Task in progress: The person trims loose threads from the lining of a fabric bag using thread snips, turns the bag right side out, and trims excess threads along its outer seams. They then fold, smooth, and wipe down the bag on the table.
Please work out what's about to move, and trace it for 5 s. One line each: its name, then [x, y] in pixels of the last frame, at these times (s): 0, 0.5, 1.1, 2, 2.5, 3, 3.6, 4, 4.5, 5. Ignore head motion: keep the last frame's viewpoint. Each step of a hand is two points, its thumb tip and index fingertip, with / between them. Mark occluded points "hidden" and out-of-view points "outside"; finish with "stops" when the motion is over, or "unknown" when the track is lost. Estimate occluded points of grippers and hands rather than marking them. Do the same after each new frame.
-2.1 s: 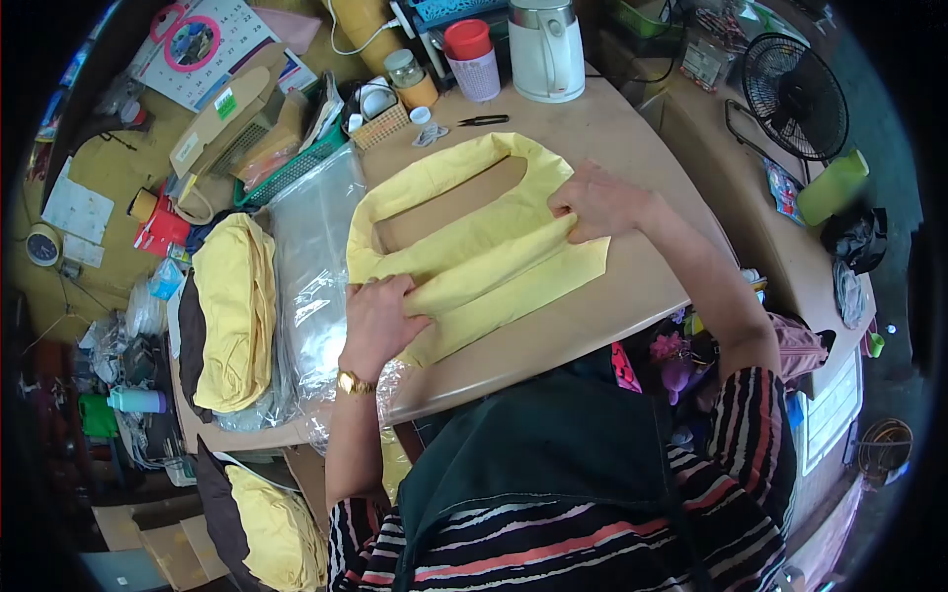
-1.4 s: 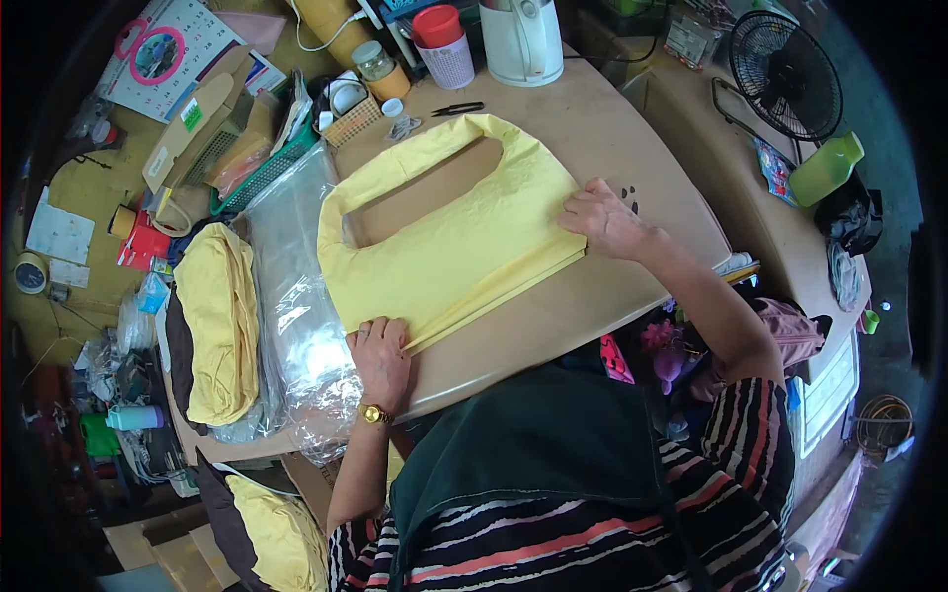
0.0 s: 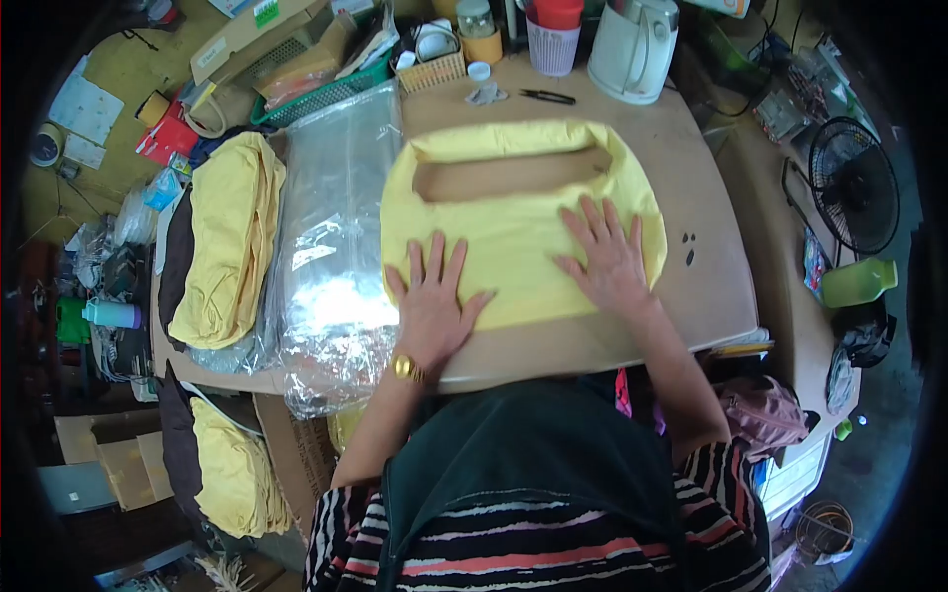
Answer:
yellow fabric shoulder bag: [521, 249] [532, 262] [537, 256] [564, 257] [563, 260] [565, 263] [565, 261] [554, 263] stops
left hand: [489, 295]/[461, 243] [511, 310]/[485, 256] [591, 280]/[591, 239] [645, 259]/[652, 212] [648, 256]/[649, 205] [650, 250]/[653, 202] [645, 258]/[658, 218] [650, 268]/[660, 224] [643, 249]/[655, 217] [620, 345]/[635, 268]
right hand: [560, 262]/[570, 212] [584, 265]/[613, 219] [581, 296]/[603, 246] [664, 285]/[673, 275] [685, 288]/[682, 282] [659, 275]/[678, 242] [654, 305]/[643, 279] [659, 319]/[656, 307] [597, 356]/[615, 307] [592, 281]/[621, 231]

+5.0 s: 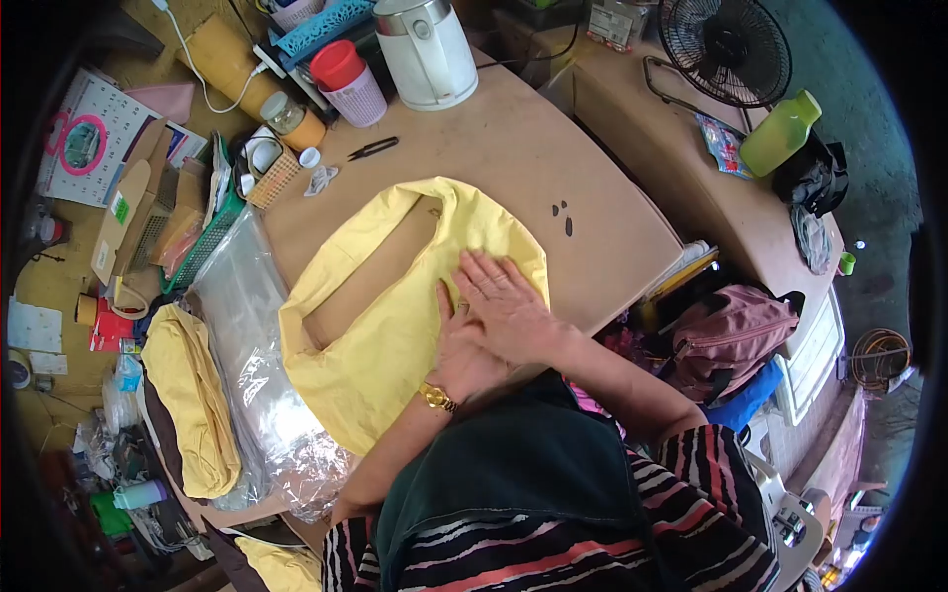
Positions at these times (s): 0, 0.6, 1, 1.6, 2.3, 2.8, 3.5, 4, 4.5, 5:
yellow fabric shoulder bag: [422, 315] [410, 323] [413, 333] [403, 321] [400, 343] [406, 346] [398, 329] [403, 316] [394, 322] [405, 329]
left hand: [532, 350]/[505, 275] [529, 349]/[494, 285] [345, 373]/[313, 338] [355, 434]/[346, 427] [349, 437]/[305, 406] [308, 338]/[320, 315] [273, 348]/[283, 325] [448, 352]/[417, 308] [452, 369]/[409, 324] [436, 361]/[391, 319]
right hand: [463, 314]/[468, 251] [438, 300]/[431, 251] [466, 312]/[446, 258] [348, 387]/[317, 355] [333, 408]/[309, 386] [426, 197]/[413, 225] [474, 175]/[428, 191] [437, 312]/[423, 263] [442, 266]/[439, 215] [331, 173]/[322, 172]

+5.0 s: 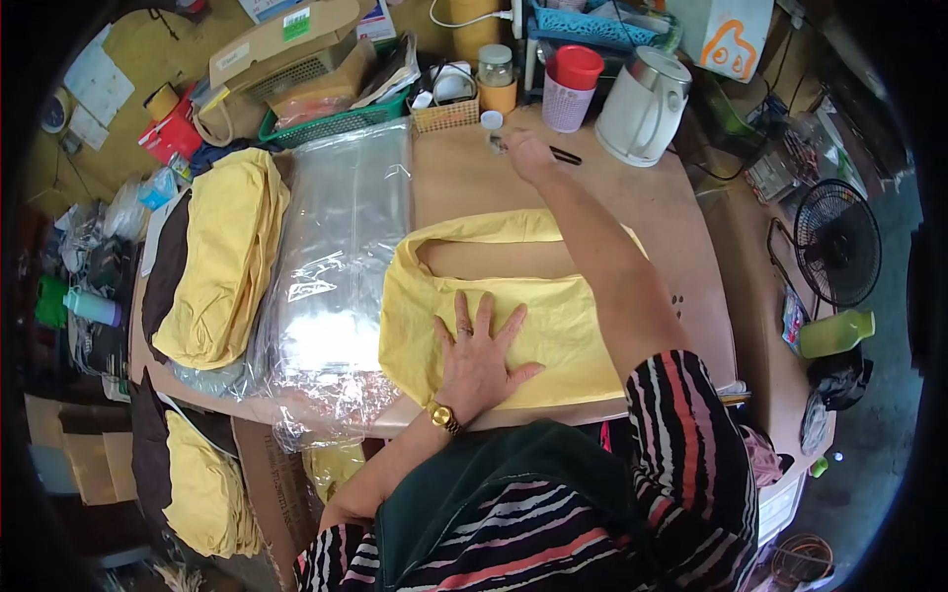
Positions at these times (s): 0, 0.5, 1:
small gray wiping cloth: [498, 144] [543, 307] [519, 307]
left hand: [538, 368]/[521, 309] [535, 361]/[501, 299] [501, 328]/[472, 283]
right hand: [509, 148]/[499, 141] [553, 287]/[552, 275] [532, 316]/[524, 305]

